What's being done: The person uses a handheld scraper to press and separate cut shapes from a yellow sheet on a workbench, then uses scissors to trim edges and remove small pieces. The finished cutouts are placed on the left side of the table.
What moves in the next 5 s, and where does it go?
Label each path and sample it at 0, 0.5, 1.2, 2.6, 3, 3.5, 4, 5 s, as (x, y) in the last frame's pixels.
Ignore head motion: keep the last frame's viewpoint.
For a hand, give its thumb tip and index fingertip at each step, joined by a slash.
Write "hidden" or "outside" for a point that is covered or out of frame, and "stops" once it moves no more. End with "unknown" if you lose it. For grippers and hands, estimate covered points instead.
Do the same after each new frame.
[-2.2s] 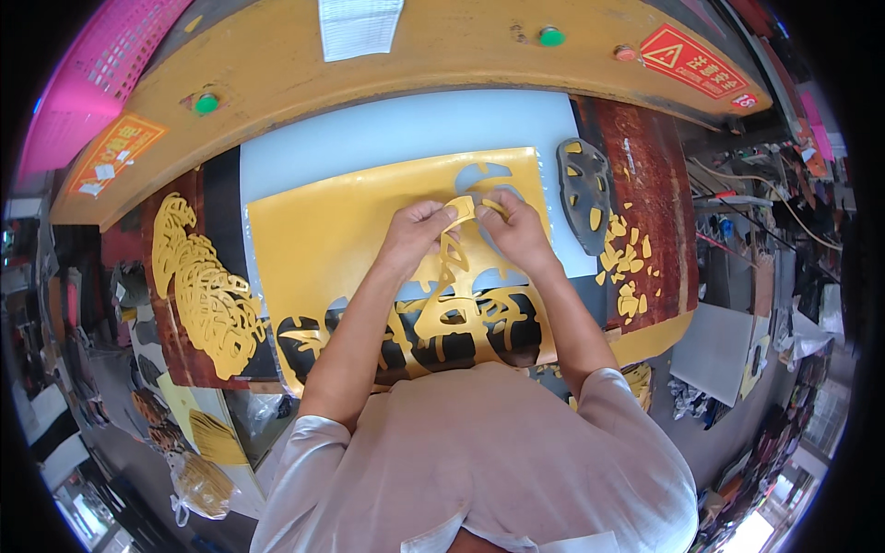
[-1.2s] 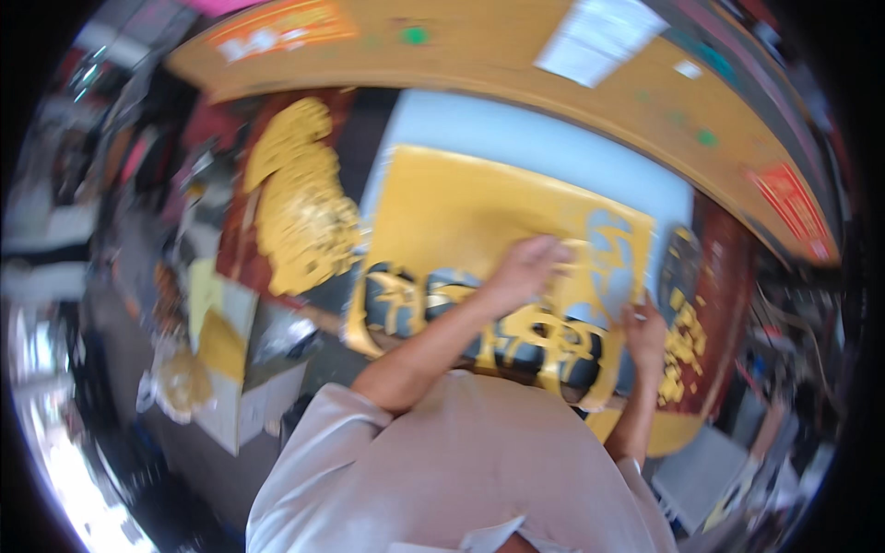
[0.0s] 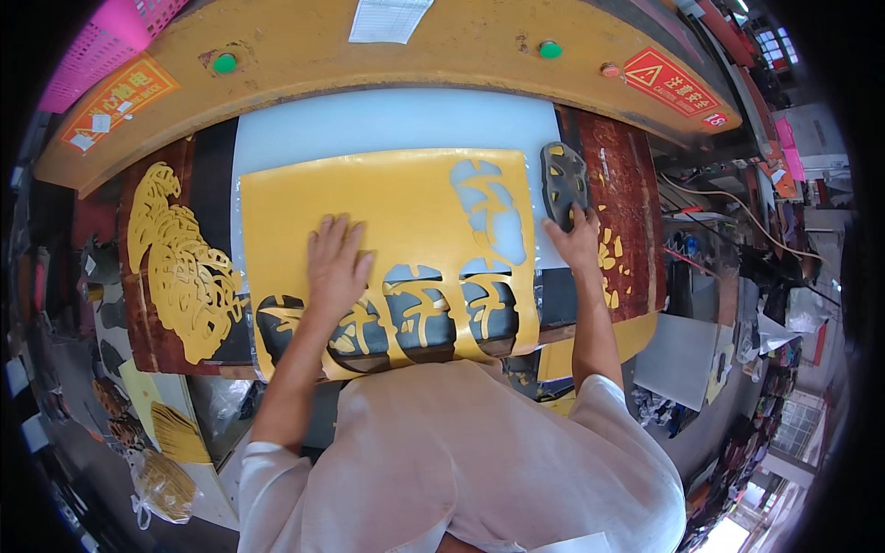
dark metal cutting die: (564, 184) (558, 180) (624, 239) (436, 208) (436, 208) (436, 208) hidden hidden
large yellow sheet: (387, 249) (402, 249) (401, 246) (389, 256) (388, 246) (393, 278) (441, 306) (441, 306)
red-brown sliding press table: (622, 200) (622, 200) (622, 200) (622, 200) (622, 200) (650, 268) (675, 280) (659, 269)
left hand: (360, 254)/(353, 227) (386, 248)/(376, 216) (378, 247)/(370, 215) (392, 248)/(365, 206) (366, 251)/(350, 215) (365, 351)/(362, 345) (374, 299)/(366, 297) (386, 336)/(377, 337)
right hand: (549, 222)/(576, 208) (538, 195)/(562, 170) (651, 248)/(622, 223) (503, 217)/(507, 205) (504, 262)/(508, 251) (509, 263)/(507, 252) (594, 252)/(626, 226) (538, 314)/(547, 306)

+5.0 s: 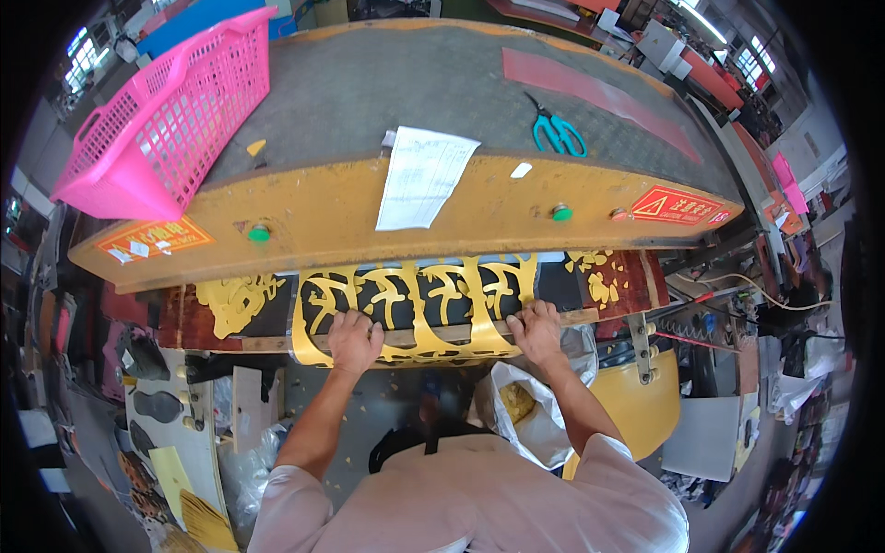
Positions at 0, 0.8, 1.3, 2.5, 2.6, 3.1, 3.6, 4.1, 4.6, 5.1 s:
dark metal cutting die: hidden (484, 353) (489, 360) (593, 396) (586, 395) (387, 397) (380, 413) stops
large yellow sheet: (418, 301) (418, 390) (422, 406) (426, 411) (427, 409) (413, 423) (424, 424) (435, 416) (434, 426) (438, 433)
pale blue cutting board: (420, 279) (420, 279) (420, 279) (420, 279) (420, 279) (420, 279) (420, 279) (421, 295) (419, 312) (421, 325)
red-brown sliding press table: (629, 279) (620, 347) stops
left hand: (377, 325)/(370, 326) (440, 398)/(436, 403) (437, 370)/(443, 374) (373, 359)/(359, 333) (371, 358)/(357, 332) (322, 384)/(314, 362) (298, 376)/(284, 359) (297, 336)/(267, 332) (297, 357)/(267, 352) (299, 368)/(269, 363)
right hand: (512, 319)/(522, 317) (478, 358)/(475, 337) (497, 348)/(486, 335) (610, 384)/(600, 371) (597, 381)/(595, 362) (410, 423)/(403, 395) (486, 365)/(494, 343) (567, 284)/(579, 290) (571, 302)/(583, 305) (573, 314)/(584, 315)

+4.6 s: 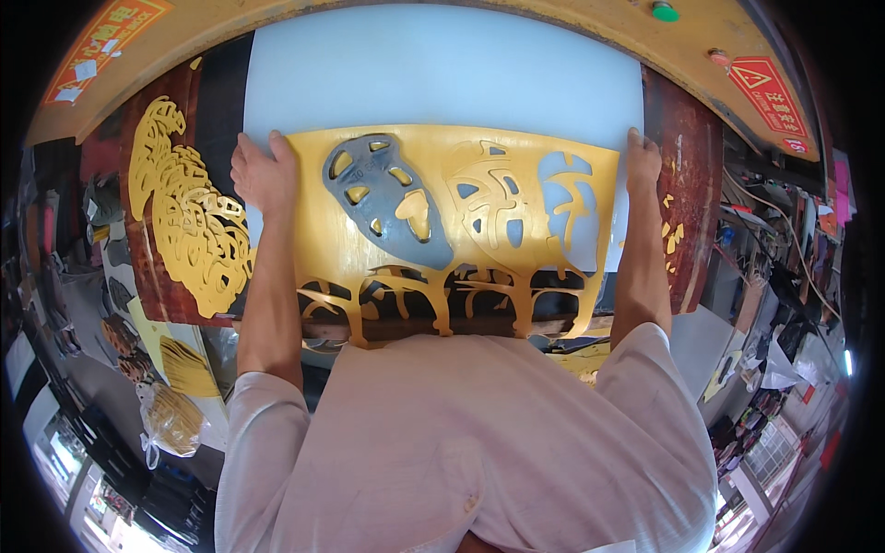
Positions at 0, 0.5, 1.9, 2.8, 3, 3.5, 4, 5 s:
dark metal cutting die: (386, 199) (386, 199) (370, 180) (383, 163) (385, 161) (397, 174) (404, 161) (412, 172)
large yellow sheet: (445, 228) (450, 239) (442, 211) (449, 204) (450, 212) (448, 218) (444, 212) (431, 225)
left hand: (276, 134)/(239, 136) (277, 148)/(240, 149) (350, 209)/(334, 170) (333, 211)/(324, 179) (330, 212)/(320, 179) (324, 211)/(315, 178) (326, 211)/(316, 178) (297, 221)/(296, 194)
right hand: (632, 128)/(640, 138) (632, 141)/(640, 149) (393, 221)/(419, 166) (382, 214)/(394, 181) (379, 212)/(393, 178) (438, 228)/(472, 184) (402, 219)/(417, 172) (487, 240)/(502, 224)

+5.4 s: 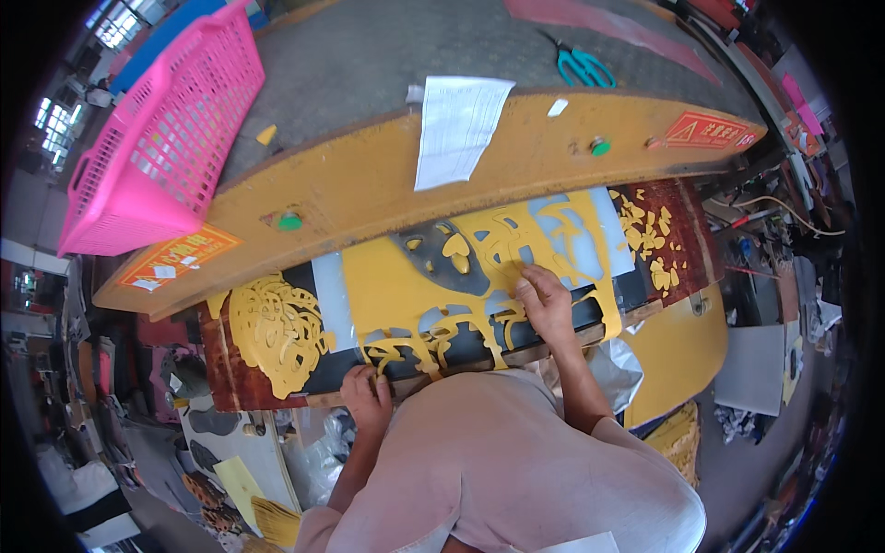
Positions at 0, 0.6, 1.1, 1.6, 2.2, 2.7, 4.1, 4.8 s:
dark metal cutting die: (441, 254) hidden hidden hidden (464, 362) (530, 407) (574, 408) (574, 408)
large yellow sheet: (477, 293) (484, 316) (484, 316) (484, 316) (513, 368) (528, 419) (505, 411) (513, 419)
yellow lattice cutout: hidden hidden hidden hidden hidden (521, 436) (503, 467) (489, 485)
red-brown sliding press table: (675, 228) (713, 304) (693, 276) (682, 284) (687, 333) stops
left hand: (379, 375)/(371, 367) (371, 352)/(363, 345) (376, 354)/(366, 349) (384, 376)/(376, 371) (448, 398)/(453, 402) (465, 438)/(468, 439) (456, 421)/(470, 422) (465, 439)/(477, 442)
right hand: (521, 283)/(523, 270) (636, 280)/(665, 256) (563, 312)/(565, 305) (571, 330)/(575, 330) (472, 410)/(467, 374) (541, 409)/(520, 396) (473, 392)/(490, 396) (456, 430)/(481, 427)

